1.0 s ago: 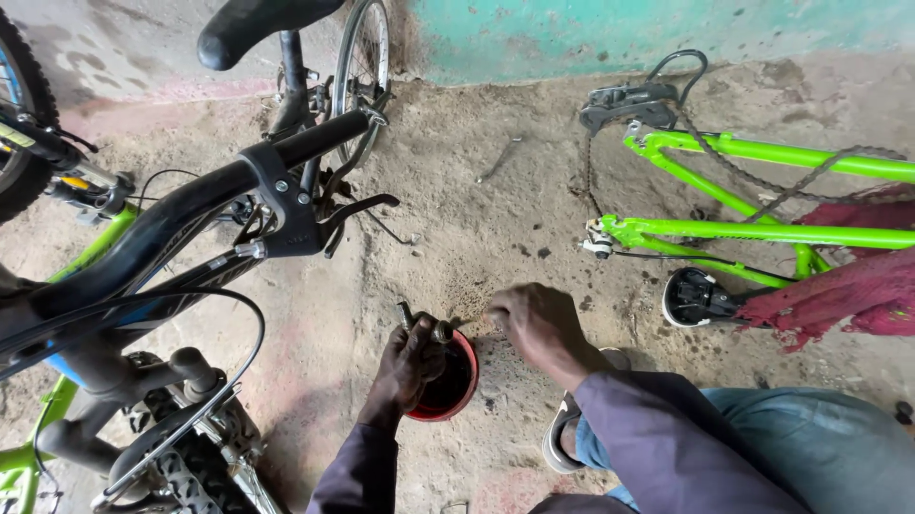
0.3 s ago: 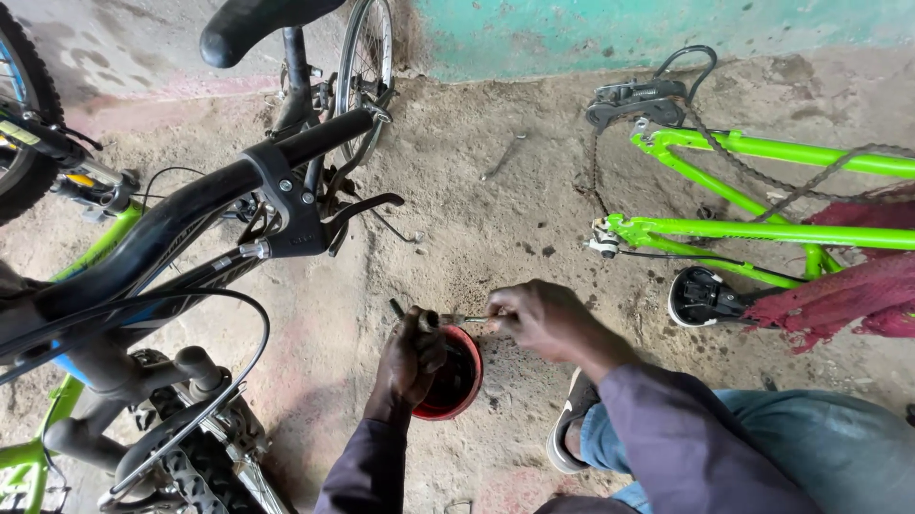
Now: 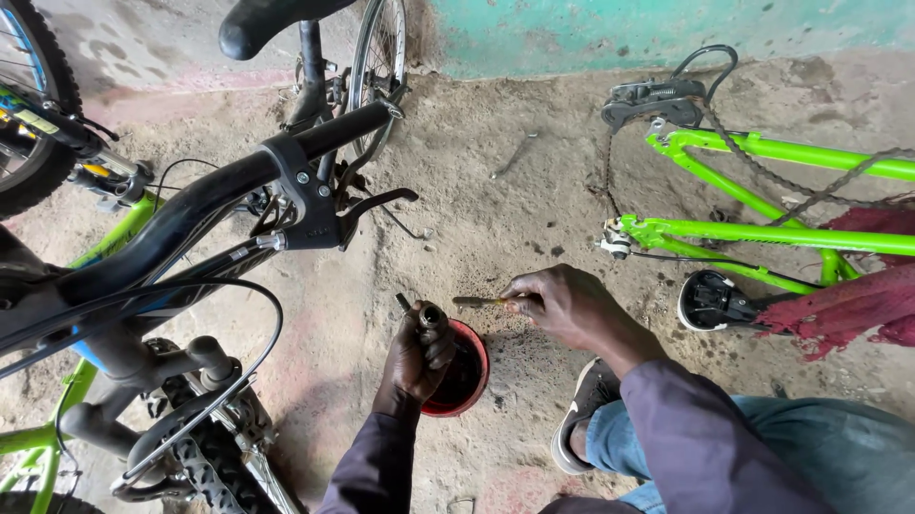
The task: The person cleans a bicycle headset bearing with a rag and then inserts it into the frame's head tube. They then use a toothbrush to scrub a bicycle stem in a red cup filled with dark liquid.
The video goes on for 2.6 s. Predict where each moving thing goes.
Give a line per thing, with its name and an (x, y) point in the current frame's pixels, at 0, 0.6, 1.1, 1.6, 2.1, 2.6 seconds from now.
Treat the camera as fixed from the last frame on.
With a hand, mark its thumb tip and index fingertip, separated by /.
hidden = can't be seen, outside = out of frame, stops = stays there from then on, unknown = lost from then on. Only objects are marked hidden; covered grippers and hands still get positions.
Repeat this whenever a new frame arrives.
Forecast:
metal bicycle stem part: (423, 314) (435, 311) (441, 313) (431, 303) (438, 308) (440, 302)
dirty toothbrush: (495, 301) (487, 304) (485, 310) (484, 309) (486, 328) (497, 312)
left hand: (415, 300)/(425, 320) (436, 294)/(432, 313) (441, 299)/(436, 315) (437, 287)/(431, 307) (443, 297)/(450, 319) (454, 308)/(457, 299)
right hand: (521, 302)/(520, 297) (502, 301)/(508, 299) (508, 299)/(506, 291) (520, 296)/(530, 296) (500, 347)/(504, 356) (496, 316)/(490, 339)

